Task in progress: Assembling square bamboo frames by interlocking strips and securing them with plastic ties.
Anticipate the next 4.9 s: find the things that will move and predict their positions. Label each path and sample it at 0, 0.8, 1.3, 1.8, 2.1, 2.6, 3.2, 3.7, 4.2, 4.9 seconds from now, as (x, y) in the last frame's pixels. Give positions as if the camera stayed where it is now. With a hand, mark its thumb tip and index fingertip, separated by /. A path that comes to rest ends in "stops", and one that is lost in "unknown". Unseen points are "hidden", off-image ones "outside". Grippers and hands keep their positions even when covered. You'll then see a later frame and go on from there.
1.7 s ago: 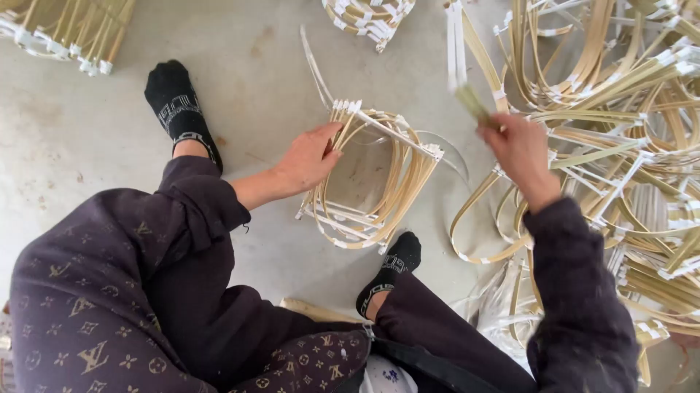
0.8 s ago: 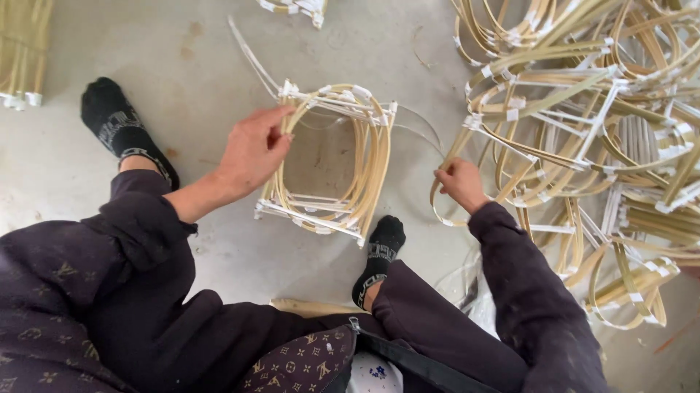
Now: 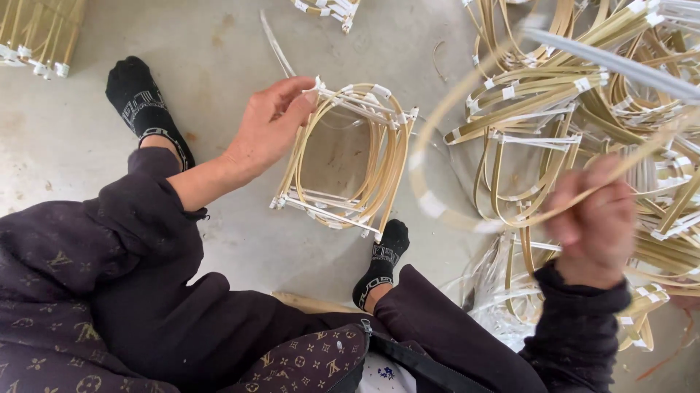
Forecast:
bunch of U-shaped bamboo frames: (541, 131) (408, 176) (430, 184) (431, 169) (427, 167) (420, 137) (409, 159) (385, 163) (365, 153) (367, 159)
left hand: (312, 102)/(311, 85) (376, 186)/(408, 163) (398, 233)/(426, 224) (391, 205)/(407, 196) (383, 191)/(403, 174) (319, 114)/(309, 56) (318, 124)/(327, 83) (311, 120)/(320, 95) (307, 123)/(316, 99) (289, 119)/(297, 105)
right hand: (603, 192)/(594, 194) (422, 186)/(412, 161) (435, 163)/(432, 161) (442, 152)/(449, 145) (448, 153)/(451, 138) (458, 202)/(454, 183) (446, 230)/(446, 222) (423, 217)/(423, 206) (422, 179)/(412, 172) (335, 174)/(335, 156)

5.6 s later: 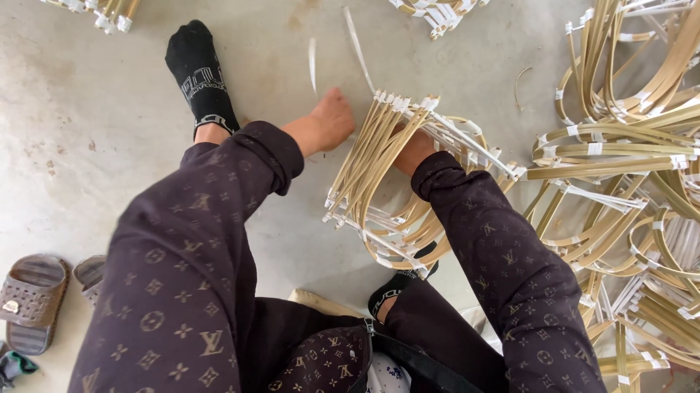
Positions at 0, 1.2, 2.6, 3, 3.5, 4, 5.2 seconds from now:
white plastic tie: (315, 76) (334, 123) (392, 165) (379, 173) (391, 177) (389, 167) (426, 165)
left hand: (337, 131)/(339, 128) (321, 108)/(331, 105) (354, 131)/(365, 125) (381, 175)/(385, 170) (386, 176)/(391, 171) (378, 181)/(386, 178) (386, 136)/(383, 156)
right hand: (385, 145)/(389, 134) (396, 181)/(390, 170) (419, 170)/(410, 162) (393, 188)/(379, 175) (386, 191)/(381, 166) (396, 165)/(385, 170) (451, 169)/(431, 173)

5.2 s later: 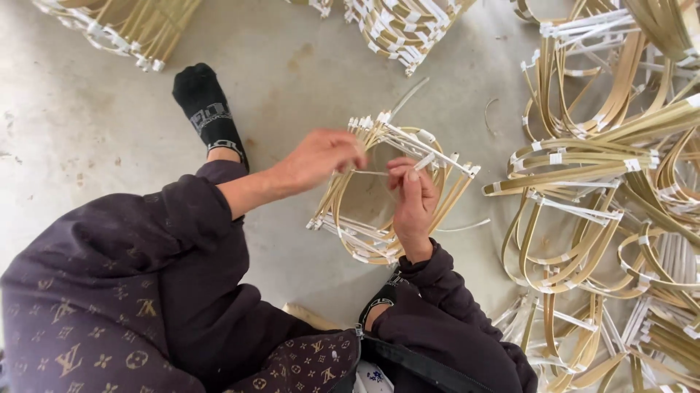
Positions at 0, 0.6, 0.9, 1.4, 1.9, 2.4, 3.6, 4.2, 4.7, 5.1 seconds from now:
stack of bamboo frames: (392, 188) (392, 188) (392, 188) (392, 188) (392, 188) (392, 188) (392, 188) (397, 173) (401, 176) (402, 178)
white plastic tie: (388, 171) (360, 163) (360, 165) (376, 176) (371, 170) (354, 165) (349, 157) (342, 151) (357, 150) (338, 125)
left hand: (351, 148)/(351, 166) (365, 158)/(369, 168) (344, 154)/(336, 156) (379, 172)/(378, 175) (347, 165)/(350, 163) (346, 166)/(349, 165) (345, 160)/(338, 156) (315, 167)/(307, 153) (339, 179)/(341, 131) (394, 187)/(424, 158)
right hand: (413, 175)/(396, 180) (377, 170)/(366, 174) (383, 167)/(379, 180) (369, 176)/(359, 169) (355, 177)/(353, 166) (362, 168)/(356, 160) (359, 161)/(351, 155) (376, 144)/(374, 146) (362, 158)/(358, 152) (491, 189)/(490, 178)

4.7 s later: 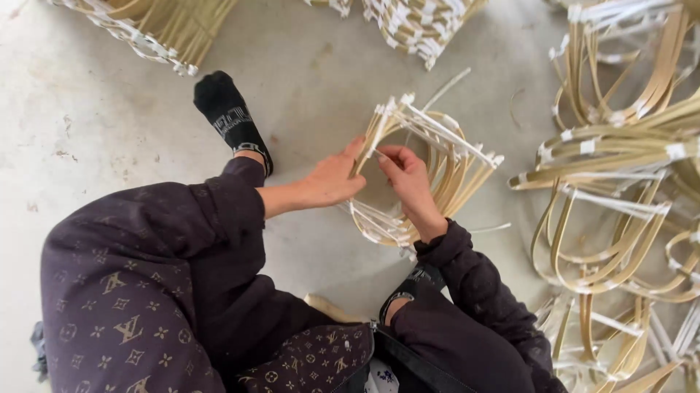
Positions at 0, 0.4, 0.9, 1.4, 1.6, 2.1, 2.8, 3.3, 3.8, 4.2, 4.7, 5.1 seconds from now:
stack of bamboo frames: (421, 175) (413, 176) (388, 181) stops
white plastic tie: (375, 151) (357, 128) stops
white plastic tie: (490, 229) (490, 229) (434, 230) (476, 258) (445, 217) (442, 227) (441, 242) (433, 222) (439, 214) (411, 202) (431, 208) (426, 217)
left hand: (359, 180)/(360, 134) (412, 186)/(440, 155) (382, 186)/(394, 181) (366, 189)/(367, 190) (386, 195)/(372, 195) (431, 242)/(448, 224) (430, 238)/(423, 235) (416, 240)/(427, 234) (423, 237)/(432, 229) (412, 199)/(412, 222) (426, 192)/(424, 214) (428, 200)/(400, 218)
right hand: (381, 159)/(378, 153) (515, 184)/(515, 173) (435, 235)/(437, 234) (482, 244)/(471, 232) (445, 221)/(441, 213) (438, 245)/(439, 231) (457, 248)/(458, 222) (425, 223)/(434, 224) (451, 213)/(448, 215) (442, 194)/(432, 190) (457, 208)/(449, 202) (453, 205)/(450, 211)

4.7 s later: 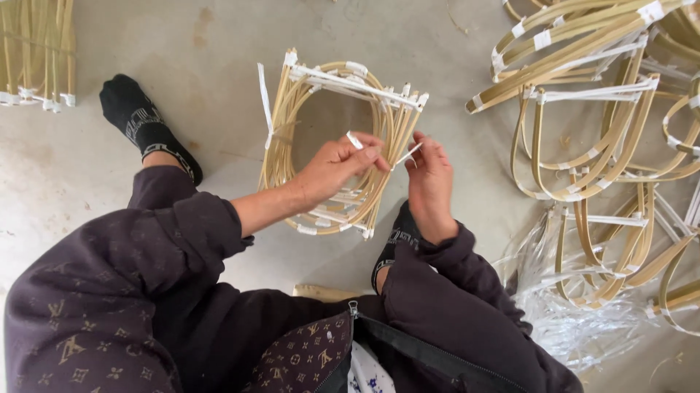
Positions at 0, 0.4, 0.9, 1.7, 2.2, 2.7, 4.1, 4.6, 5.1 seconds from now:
stack of bamboo frames: (339, 147) (339, 147) (339, 147) (339, 147) (339, 147) (339, 147) (201, 132) hidden hidden
white plastic tie: (392, 162) (390, 173) (434, 168) (431, 166) (408, 165) (408, 169) (194, 113) hidden hidden
left hand: (372, 151)/(381, 173) (378, 158)/(355, 188) (408, 157)/(404, 173) (405, 174)/(405, 169) (402, 165)/(397, 165) (400, 174)/(402, 166) (165, 172)/(164, 127) unknown
right hand: (431, 144)/(421, 139) (426, 141)/(424, 150) (448, 167)/(445, 167) (420, 174)/(419, 171) (413, 161)/(410, 161) (417, 174)/(405, 170) (421, 169)/(421, 164) (420, 169)/(420, 164) (418, 179)/(419, 173)

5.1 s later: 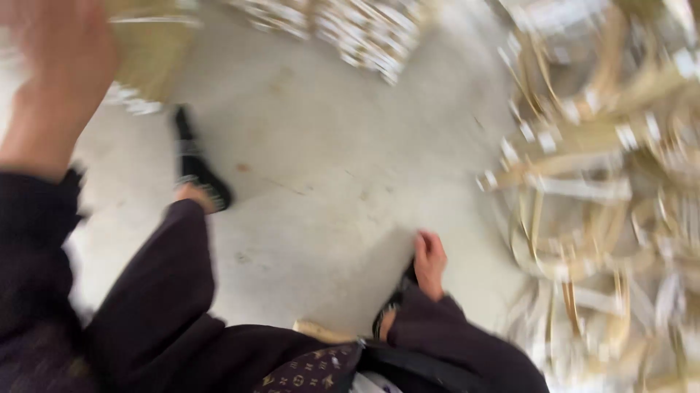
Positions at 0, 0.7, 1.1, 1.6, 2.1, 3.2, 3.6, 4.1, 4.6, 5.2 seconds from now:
pair of white plastic ties: hidden (515, 293) (522, 271) (452, 198) (377, 223) (352, 194) (361, 194) stops
U-shaped bamboo frame: hidden hidden hidden (576, 214) (553, 228) (378, 207) stops
U-shaped bamboo frame: hidden hidden hidden hidden hidden (520, 202) (519, 184) (384, 205) stops
U-shaped bamboo frame: hidden hidden hidden hidden hidden hidden hidden (503, 221) (549, 180) (385, 212)
left hand: (88, 13)/outside (285, 222)/(301, 202) (325, 218)/(336, 199) (403, 216)/(405, 222) (341, 212)/(334, 214) (321, 184)/(324, 169) (335, 218)/(328, 201) (347, 186)/(340, 186) (337, 203)/(343, 178) (350, 195)/(343, 191)
right hand: (419, 238)/(420, 233) (517, 301)/(526, 300) (507, 276)/(509, 279) (519, 201)/(513, 198) (538, 196)/(530, 199) (473, 217)/(478, 191) (509, 218)/(515, 207) (423, 250)/(420, 227) (534, 246)/(541, 236) (440, 249)/(452, 228)

